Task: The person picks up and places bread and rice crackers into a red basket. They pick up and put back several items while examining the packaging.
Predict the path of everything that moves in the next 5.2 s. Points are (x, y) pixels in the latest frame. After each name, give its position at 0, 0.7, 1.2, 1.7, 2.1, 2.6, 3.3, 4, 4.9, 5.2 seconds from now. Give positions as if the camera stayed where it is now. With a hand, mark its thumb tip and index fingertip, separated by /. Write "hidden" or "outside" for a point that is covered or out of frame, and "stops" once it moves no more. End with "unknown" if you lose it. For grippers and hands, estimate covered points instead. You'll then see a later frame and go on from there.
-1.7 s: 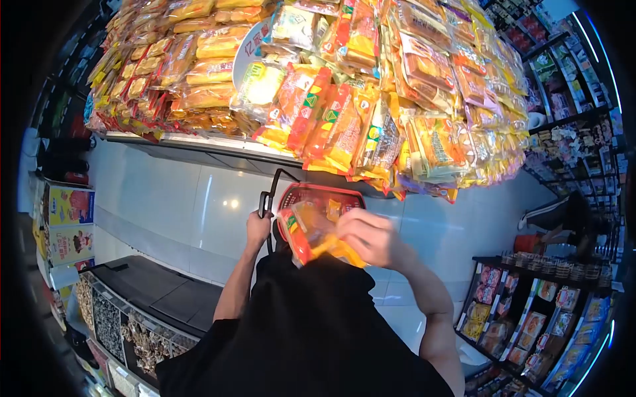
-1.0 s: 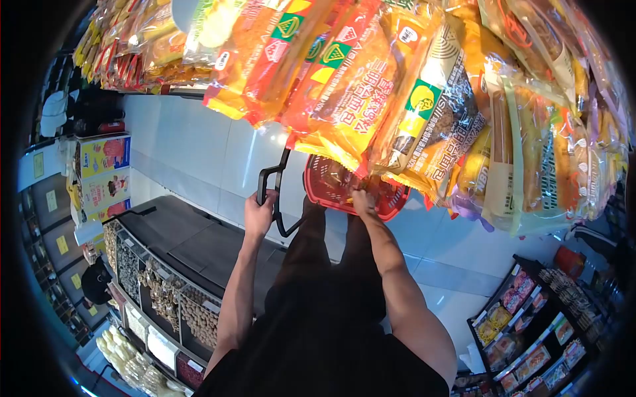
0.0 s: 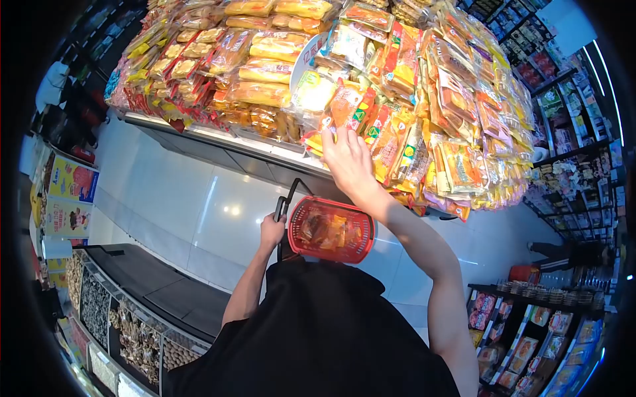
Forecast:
red shopping basket: (332, 230) (327, 230) (320, 224) (317, 219) (307, 219) (287, 220) (300, 233) (329, 233) stops
red and orange sandwich bread pack: (346, 111) (372, 171) (333, 227) (329, 234) (322, 228) hidden hidden hidden hidden hidden
round yellow cake in clear wrapper: (313, 91) (313, 91) (313, 91) (313, 91) (313, 91) (313, 91) (248, 190) (190, 181) (167, 172) (155, 182)
left hand: (284, 216)/(281, 218) (284, 210)/(278, 207) (281, 169)/(285, 167) (272, 215)/(266, 211) (259, 222)/(258, 221) (230, 226)/(235, 223) (213, 223)/(222, 225) (160, 190)/(170, 187) (179, 175)/(191, 182) (169, 175)/(173, 182)
right hand: (330, 151)/(332, 142) (413, 165)/(421, 164) (348, 225)/(349, 223) (339, 232)/(339, 231) (316, 244)/(314, 244) (217, 173)/(217, 172) (242, 197)/(246, 194) (168, 173)/(171, 176) (175, 203)/(173, 212) (191, 179)/(189, 180)

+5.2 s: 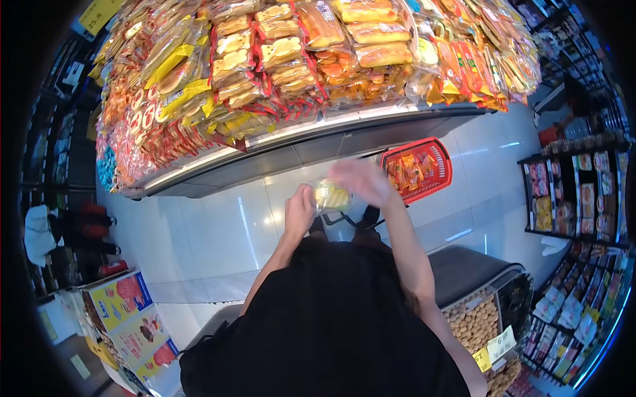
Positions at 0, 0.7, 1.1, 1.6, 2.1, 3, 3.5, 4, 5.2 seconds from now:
round yellow cake in clear wrapper: (331, 195) (353, 191) (414, 152) (429, 47) stops
left hand: (308, 187)/(312, 194) (335, 174)/(335, 181) (381, 138)/(385, 150) (299, 225)/(297, 229) (317, 230)/(314, 231) (329, 178)/(327, 181) (326, 187)/(328, 189) (321, 192)/(323, 194) (329, 208)/(323, 208)
right hand: (354, 170)/(345, 174) (381, 159)/(381, 156) (426, 148)/(422, 139) (435, 51)/(448, 40) (434, 61)/(433, 34) (453, 67)/(452, 59) (417, 15)/outside (411, 11)/outside (456, 3)/(465, 4)

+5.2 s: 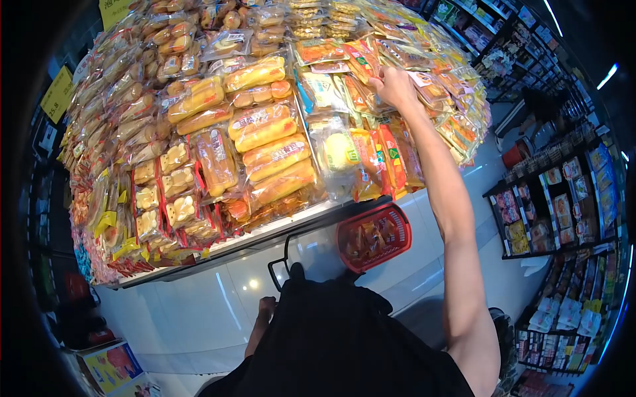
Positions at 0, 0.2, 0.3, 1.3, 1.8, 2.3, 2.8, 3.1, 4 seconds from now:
red and orange sandwich bread pack: (369, 159) (369, 159) (369, 159) (369, 159) (366, 156) (368, 154) (376, 160) (412, 185) (391, 252)
red and orange sandwich bread pack: (366, 65) (364, 65) (365, 67) (369, 77) stops
left hand: (279, 303)/(274, 303) (278, 303)/(272, 303) (276, 301)/(272, 301) (352, 217)/(355, 216) (366, 177)/(369, 180) (365, 188)/(367, 178) (370, 192)/(373, 190) (370, 196)/(375, 195) (355, 174)/(366, 185)
right hand: (369, 81)/(382, 77) (372, 89)/(380, 77) (378, 95)/(386, 83) (396, 201)/(408, 189) (391, 189)/(395, 172) (387, 186)/(394, 176) (386, 185)/(396, 176) (421, 209)/(424, 201) (415, 258)/(405, 258)

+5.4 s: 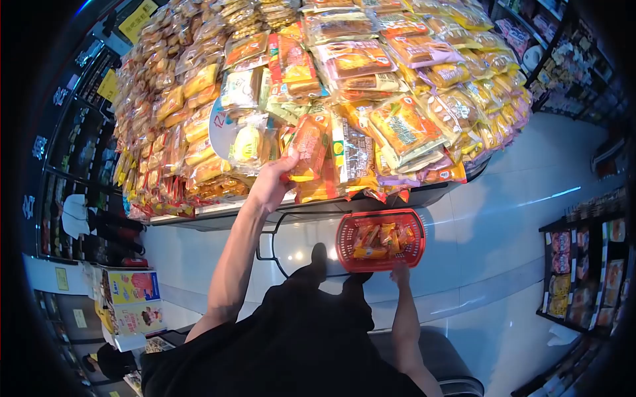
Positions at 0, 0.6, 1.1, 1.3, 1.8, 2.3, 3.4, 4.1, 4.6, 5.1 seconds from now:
red and orange sandwich bread pack: (310, 146) (294, 226) (362, 247) (383, 241) (372, 238) hidden hidden hidden hidden hidden
red and orange sandwich bread pack: (294, 65) (294, 65) (294, 65) (294, 65) (294, 65) (294, 65) (294, 65) (287, 50) (288, 40) (279, 47)
left hand: (294, 154)/(302, 159) (292, 261)/(288, 221) (274, 270)/(270, 256) (258, 291)/(253, 283) (261, 286)/(258, 282) (258, 275)/(258, 281) (262, 261)/(261, 255) (268, 257)/(271, 257) (268, 266)/(270, 266) (267, 257)/(270, 254)
right hand: (393, 266)/(392, 267) (309, 276)/(316, 247) (360, 266)/(368, 265) (376, 255)/(383, 261) (385, 256)/(386, 259) (309, 255)/(313, 247) (234, 153)/(240, 148) (262, 88)/(269, 70) (263, 30)/(274, 28) (250, 87)/(252, 74)

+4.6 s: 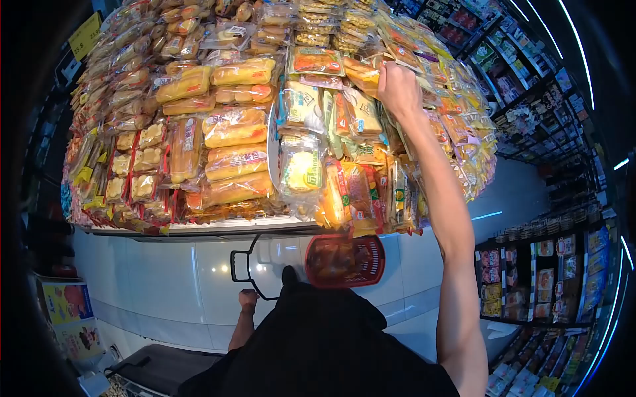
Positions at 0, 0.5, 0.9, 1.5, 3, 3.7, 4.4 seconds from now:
round yellow cake in clear wrapper: (302, 170) (302, 170) (299, 170) (298, 171) (342, 264) (344, 256) (344, 256)
red and orange sandwich bread pack: (365, 75) (361, 81) (361, 101) stops
left hand: (254, 291)/(255, 291) (255, 282)/(257, 278) (265, 260)/(267, 256) (272, 261)/(275, 258) (239, 321)/(235, 320) (304, 246)/(296, 260) (333, 125)/(331, 95)
right hand: (383, 69)/(387, 72) (346, 118)/(351, 105) (303, 204)/(291, 165) (306, 197)/(295, 166) (335, 264)/(337, 264) (361, 288)/(362, 290) (392, 302)/(391, 302)

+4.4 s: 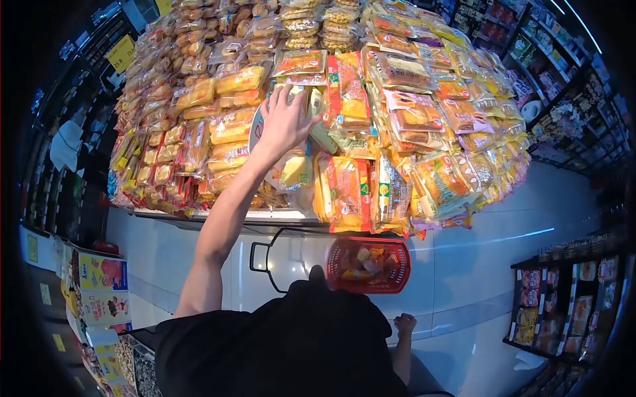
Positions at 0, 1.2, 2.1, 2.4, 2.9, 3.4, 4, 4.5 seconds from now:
red and orange sandwich bread pack: (347, 91) (347, 91) (347, 91) (347, 91) (347, 91) (347, 91) (344, 94) (315, 99)
pink and orange snack packs: (300, 68) (302, 52) (333, 261) (381, 259) (380, 263) (382, 260) hidden hidden
left hand: (311, 119)/(304, 90) (297, 47)/(314, 26) (306, 246)/(310, 244) (287, 285)/(283, 282) (258, 322)/(254, 323) (296, 247)/(293, 242) (337, 107)/(319, 103) (304, 135)/(311, 122)
right hand: (402, 314)/(401, 313) (406, 317)/(404, 316) (332, 272)/(334, 257) (368, 268)/(371, 266) (381, 267)/(385, 266) (384, 282)/(384, 282) (409, 293)/(408, 293) (407, 288)/(408, 283)

